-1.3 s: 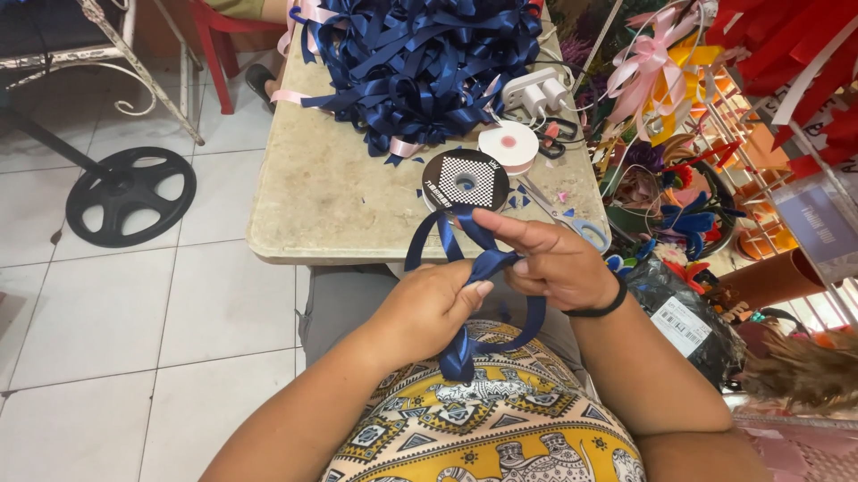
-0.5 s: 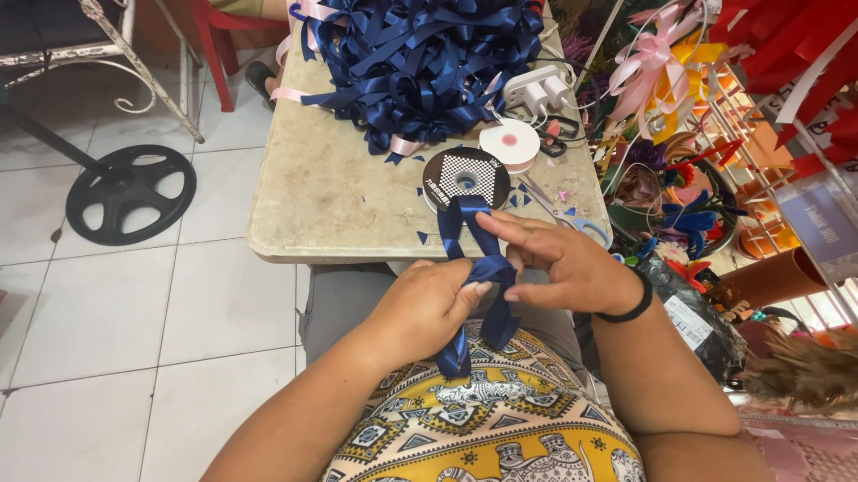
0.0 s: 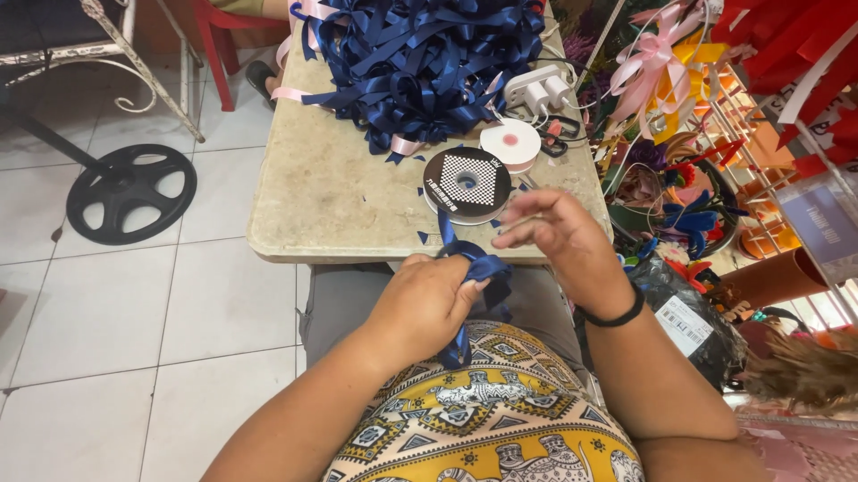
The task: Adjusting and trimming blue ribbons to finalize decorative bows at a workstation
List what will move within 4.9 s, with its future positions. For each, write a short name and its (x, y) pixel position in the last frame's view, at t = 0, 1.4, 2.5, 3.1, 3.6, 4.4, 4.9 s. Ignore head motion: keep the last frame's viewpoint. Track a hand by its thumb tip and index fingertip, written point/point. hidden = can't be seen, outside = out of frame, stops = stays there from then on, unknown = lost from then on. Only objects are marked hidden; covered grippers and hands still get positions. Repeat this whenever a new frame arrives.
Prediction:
navy blue satin ribbon bow: (477, 274) (476, 261) (470, 264) (467, 257) (460, 250) (460, 259) (505, 310)
left hand: (481, 281)/(465, 299) (499, 288)/(478, 295) (499, 283)/(482, 293) (497, 280)/(475, 295) (483, 272)/(463, 282) (483, 257)/(471, 209) (430, 244)/(478, 276)
right hand: (533, 238)/(513, 203) (491, 258)/(491, 257) (492, 251)/(482, 241) (494, 252)/(491, 246) (473, 259)/(478, 243) (502, 266)/(494, 252) (593, 300)/(577, 296)

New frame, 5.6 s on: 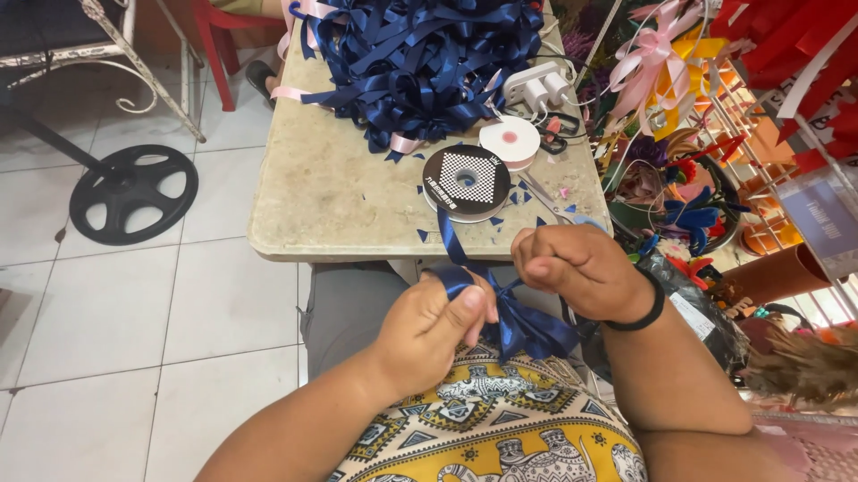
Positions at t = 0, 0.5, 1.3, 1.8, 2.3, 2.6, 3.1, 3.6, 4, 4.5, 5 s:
navy blue satin ribbon bow: (512, 315) (499, 291) (507, 260) (463, 271) (478, 289) (482, 289) (471, 286) (473, 295) (478, 296) (489, 277) (484, 284)
left hand: (474, 287)/(471, 343) (446, 262)/(467, 314) (467, 282)/(458, 273) (450, 248)/(478, 258) (488, 291)/(477, 284) (472, 264)/(474, 294) (466, 285)/(456, 261) (470, 271)/(469, 267) (469, 265)/(472, 269) (481, 281)/(468, 262) (444, 276)/(442, 318)
right hand: (532, 261)/(555, 287) (513, 252)/(536, 274) (535, 247)/(556, 273) (466, 303)/(488, 294) (490, 248)/(494, 224) (486, 268)/(472, 213) (479, 271)/(462, 237) (482, 257)/(468, 235) (479, 299)/(467, 233) (587, 188)/(570, 237) (612, 169)/(602, 215)

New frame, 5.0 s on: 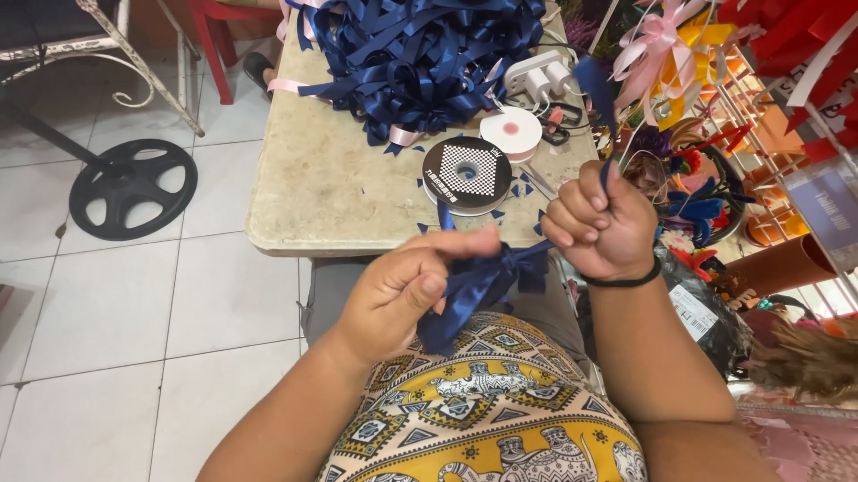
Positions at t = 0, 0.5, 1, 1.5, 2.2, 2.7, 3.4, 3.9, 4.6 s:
navy blue satin ribbon bow: (485, 278) (486, 269) (473, 256) (453, 257) (455, 265) (448, 268) (456, 263) (466, 266) (466, 265)
scissors with light blue handles: (543, 185) (543, 185) (543, 185) (543, 185) (543, 185) (545, 188) (556, 212) (580, 225) (495, 290)
left hand: (443, 271)/(442, 314) (470, 268)/(459, 319) (425, 227)/(442, 271) (369, 232)/(349, 156) (465, 249)/(451, 217) (421, 236)/(425, 232) (446, 244)/(442, 244) (457, 245)/(454, 245) (468, 252)/(464, 248)
right hand: (616, 159)/(605, 206) (582, 163)/(579, 204) (537, 159)/(541, 197) (533, 190)/(535, 225) (488, 237)/(480, 273) (534, 221)/(545, 192) (575, 247)/(581, 219) (561, 274)/(571, 221) (499, 370)/(478, 290)

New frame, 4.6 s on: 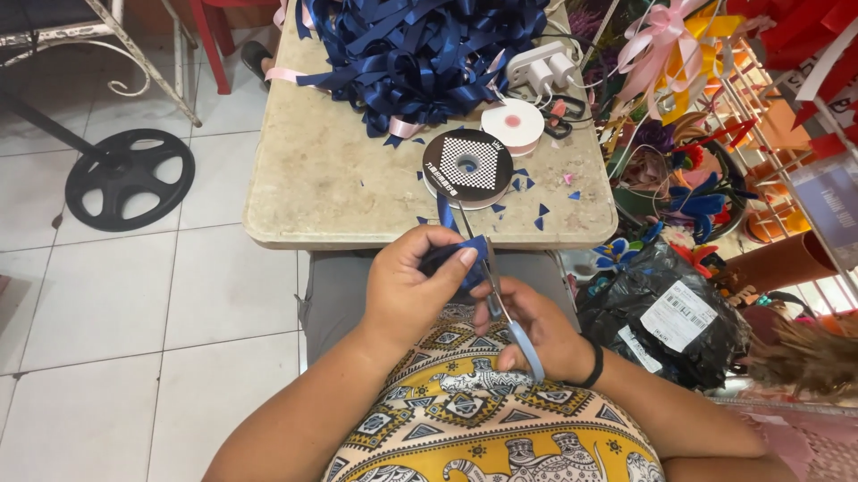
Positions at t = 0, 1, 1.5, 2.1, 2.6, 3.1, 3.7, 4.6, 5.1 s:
navy blue satin ribbon bow: (466, 265) (466, 270) (462, 269) (458, 267) (474, 276) (484, 289) (472, 285) stops
scissors with light blue handles: (496, 292) (495, 292) (494, 290) (493, 290) (544, 256) (540, 251) (521, 279) (496, 295) (497, 295)
left hand: (468, 251)/(464, 247) (465, 250)/(464, 251) (455, 244)/(454, 247) (452, 243)/(450, 244) (473, 266)/(471, 262) (507, 308)/(502, 291) (463, 254)/(468, 259) (460, 251)/(456, 261) (458, 253)/(455, 262)
right hand: (498, 371)/(478, 289) (487, 353)/(483, 290) (484, 348)/(483, 293) (482, 349)/(479, 297) (506, 314)/(512, 253) (498, 281)/(512, 243) (497, 336)/(500, 267) (481, 354)/(481, 295) (482, 355)/(482, 294)

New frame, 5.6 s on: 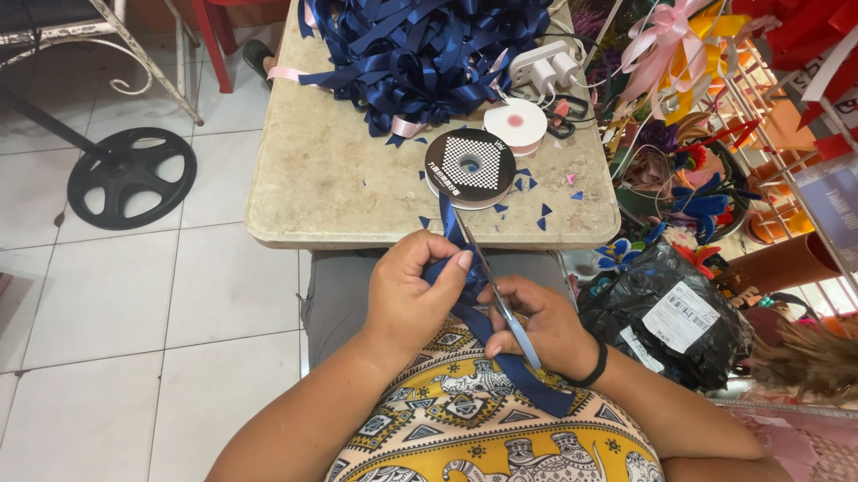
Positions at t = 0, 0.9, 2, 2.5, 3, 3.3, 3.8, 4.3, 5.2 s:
navy blue satin ribbon bow: (469, 284) (466, 285) (471, 278) (429, 286) (510, 186) (550, 166) (494, 224) (478, 243) (471, 220)
scissors with light blue handles: (497, 292) (495, 296) (573, 208) stops
left hand: (463, 253)/(457, 264) (455, 250)/(451, 261) (454, 246)/(454, 254) (402, 215)/(404, 222) (343, 187)/(365, 171) (378, 201)/(392, 201) (444, 246)/(441, 172) (482, 254)/(468, 165) (459, 248)/(431, 146)
right hand: (483, 353)/(484, 297) (481, 347)/(483, 301) (581, 228)/(591, 217) (450, 297)/(445, 279) (529, 196)/(528, 188) (588, 164)/(586, 149) (530, 197)/(512, 190) (498, 225)/(483, 231) (495, 201)/(488, 189)

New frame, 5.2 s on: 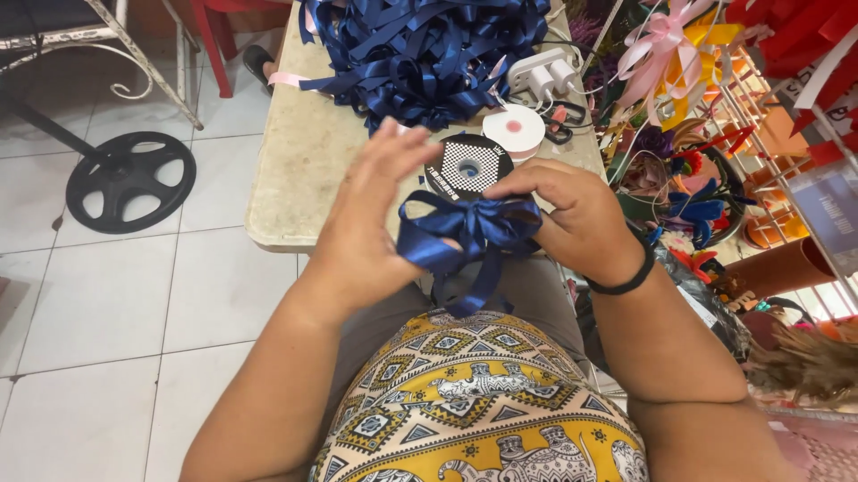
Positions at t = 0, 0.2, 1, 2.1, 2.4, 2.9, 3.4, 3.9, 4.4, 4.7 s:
navy blue satin ribbon bow: (472, 222) (480, 217) (455, 185) (331, 110) (348, 158) (460, 281) (433, 281) (377, 262) (401, 244) (411, 254)
left hand: (460, 250)/(433, 150) (423, 320)/(465, 199) (435, 197)/(433, 179) (304, 103)/(306, 106) (327, 165)/(319, 152) (464, 236)/(489, 238) (454, 271)/(449, 264) (381, 184)/(372, 189) (389, 167)/(385, 171) (403, 181)/(406, 179)
right hand: (495, 204)/(488, 193) (508, 203)/(493, 187) (553, 211)/(548, 192) (472, 250)/(464, 252) (494, 228)/(489, 231) (480, 273)/(480, 274) (491, 245)/(482, 226) (577, 217)/(587, 194) (570, 234)/(582, 211) (579, 232)/(588, 207)

